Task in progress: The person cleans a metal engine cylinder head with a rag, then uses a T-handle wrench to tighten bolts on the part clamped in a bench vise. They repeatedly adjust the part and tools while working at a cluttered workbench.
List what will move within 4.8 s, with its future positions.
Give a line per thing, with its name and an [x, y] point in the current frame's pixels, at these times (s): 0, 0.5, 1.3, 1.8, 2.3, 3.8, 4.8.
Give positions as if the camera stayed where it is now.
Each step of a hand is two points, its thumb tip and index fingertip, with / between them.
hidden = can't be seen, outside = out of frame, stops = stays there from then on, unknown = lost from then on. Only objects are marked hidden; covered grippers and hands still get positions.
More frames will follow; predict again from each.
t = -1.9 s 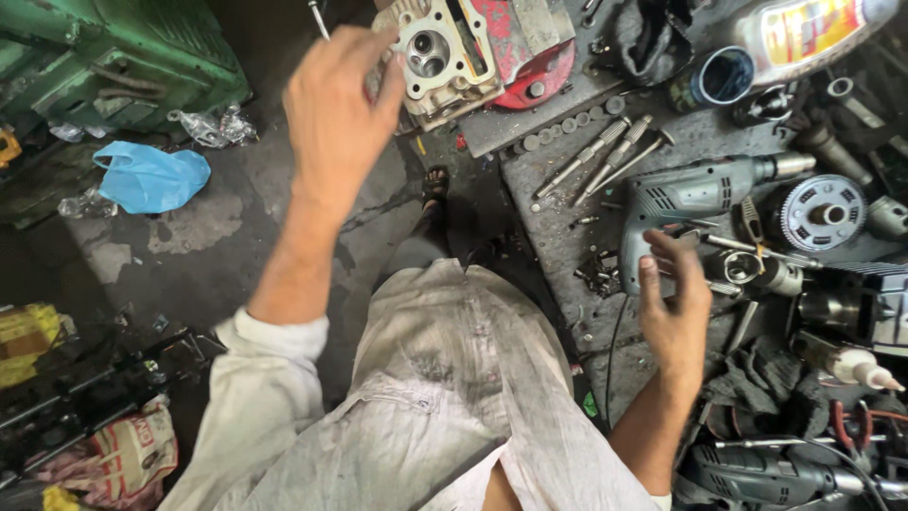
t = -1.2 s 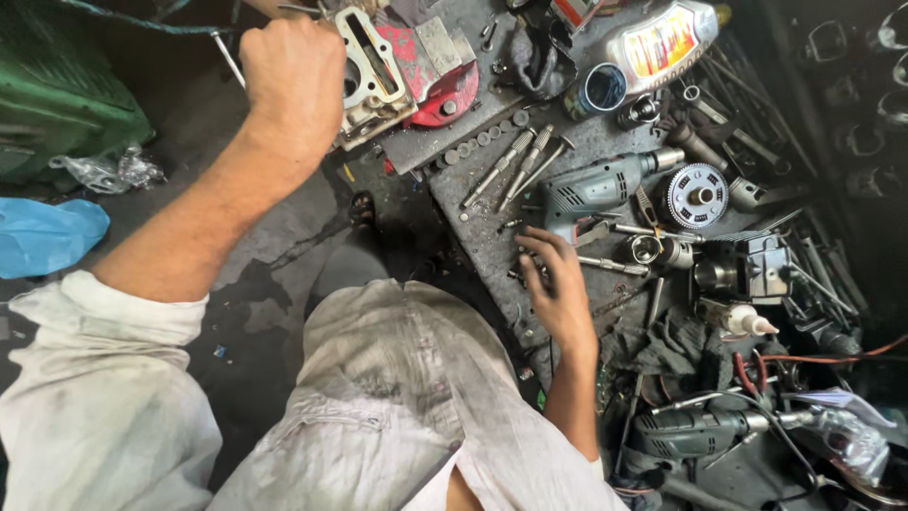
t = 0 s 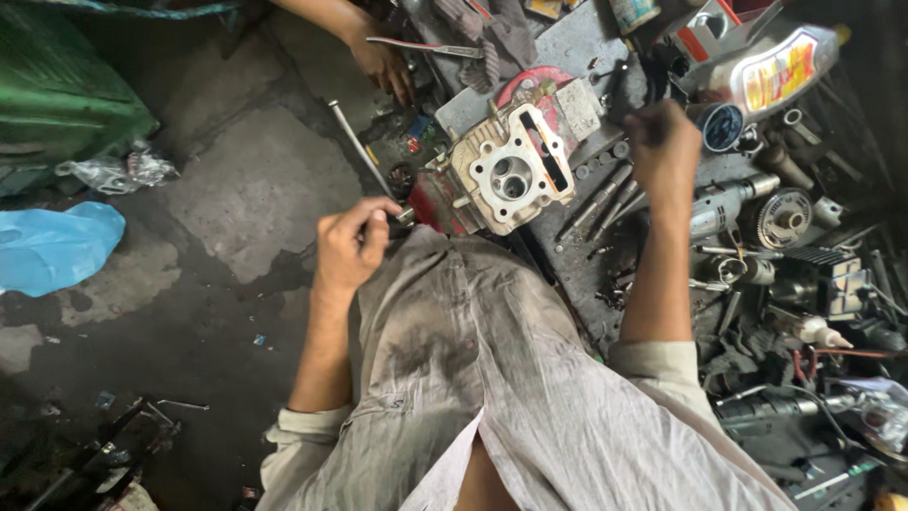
small steel engine valve: hidden [726, 163] [579, 223] [546, 198] hidden [507, 176] hidden
left hand: [381, 209]/[393, 208] [357, 167]/[379, 176] [335, 152]/[346, 155] [350, 169]/[357, 170] [378, 226]/[385, 226] [492, 203]/[490, 189] [501, 193]/[501, 182]
right hand: [634, 119]/[645, 115] [700, 177]/[769, 144] [595, 231]/[640, 212] [555, 208]/[587, 191] [519, 204]/[515, 187] [557, 219]/[521, 161] [547, 134]/[547, 96]

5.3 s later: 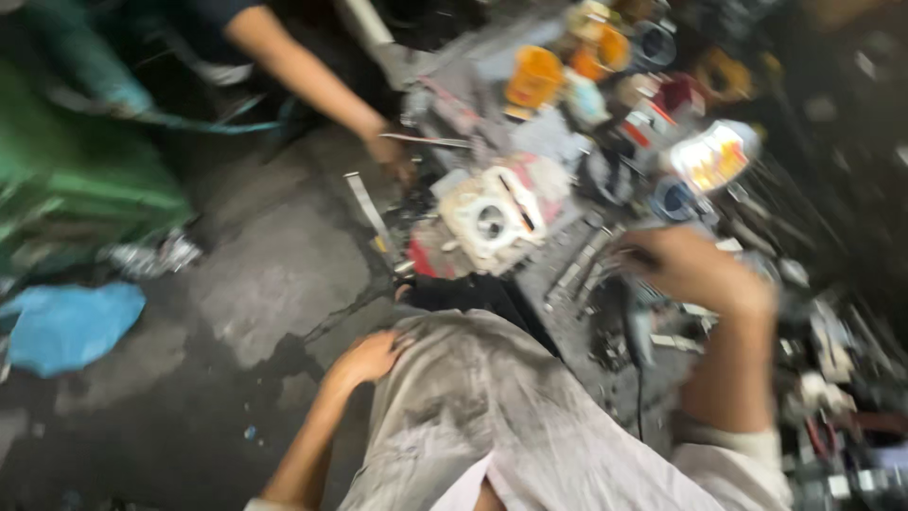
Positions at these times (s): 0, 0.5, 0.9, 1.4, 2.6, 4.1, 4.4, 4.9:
small steel engine valve: hidden hidden [491, 301] [521, 349] hidden [572, 286] [559, 280] [548, 250]
left hand: [420, 335]/[405, 331] [500, 334]/[495, 333] [487, 307]/[472, 306] [520, 355]/[518, 341] [513, 358]/[505, 340] [553, 293]/[553, 278] [557, 290]/[555, 280] [549, 262]/[540, 255]
right hand: [626, 265]/[613, 249] [515, 335]/[514, 319] [525, 373]/[519, 347] [648, 214]/[675, 192] [639, 211]/[663, 185] [654, 293]/[599, 235] [633, 314]/[584, 246] [609, 335]/[574, 238]

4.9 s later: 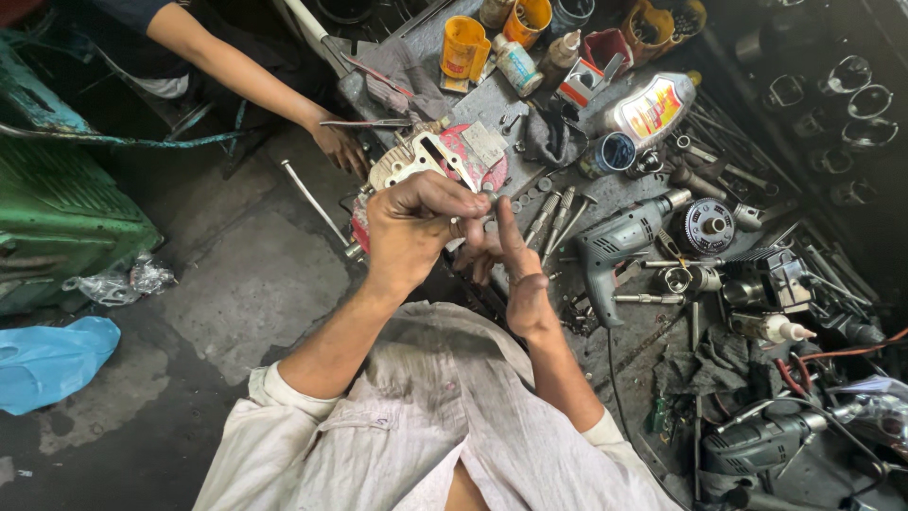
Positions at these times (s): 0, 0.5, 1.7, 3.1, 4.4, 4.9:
small steel engine valve: [474, 206] [476, 197] [481, 211] [423, 220] [445, 222] [411, 234]
left hand: [478, 218]/[467, 211] [477, 207]/[459, 202] [487, 217]/[457, 211] [420, 224]/[406, 218] [440, 227]/[411, 229] [415, 259]/[410, 270]
right hand: [546, 284]/[507, 196] [497, 273]/[500, 197] [533, 260]/[537, 208] [650, 240]/[677, 165] [538, 259]/[521, 194] [431, 249]/[447, 234]

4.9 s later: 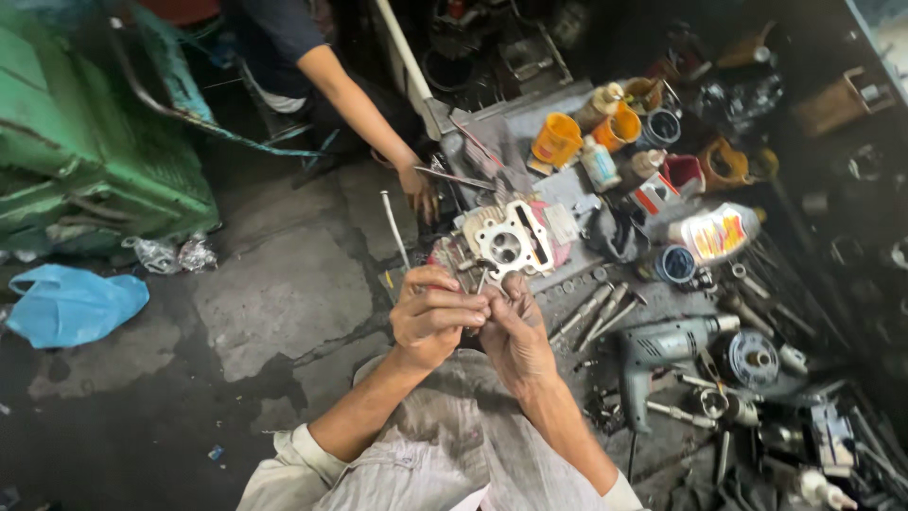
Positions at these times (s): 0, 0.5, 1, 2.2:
small steel engine valve: [484, 284] [555, 228] [521, 238] [507, 247]
left hand: [484, 307]/[480, 316] [449, 294]/[446, 304] [432, 292]/[427, 288] [444, 292]/[436, 291]
right hand: [497, 302]/[512, 293] [558, 228]/[589, 201] [524, 236]/[539, 213] [510, 258]/[522, 241]

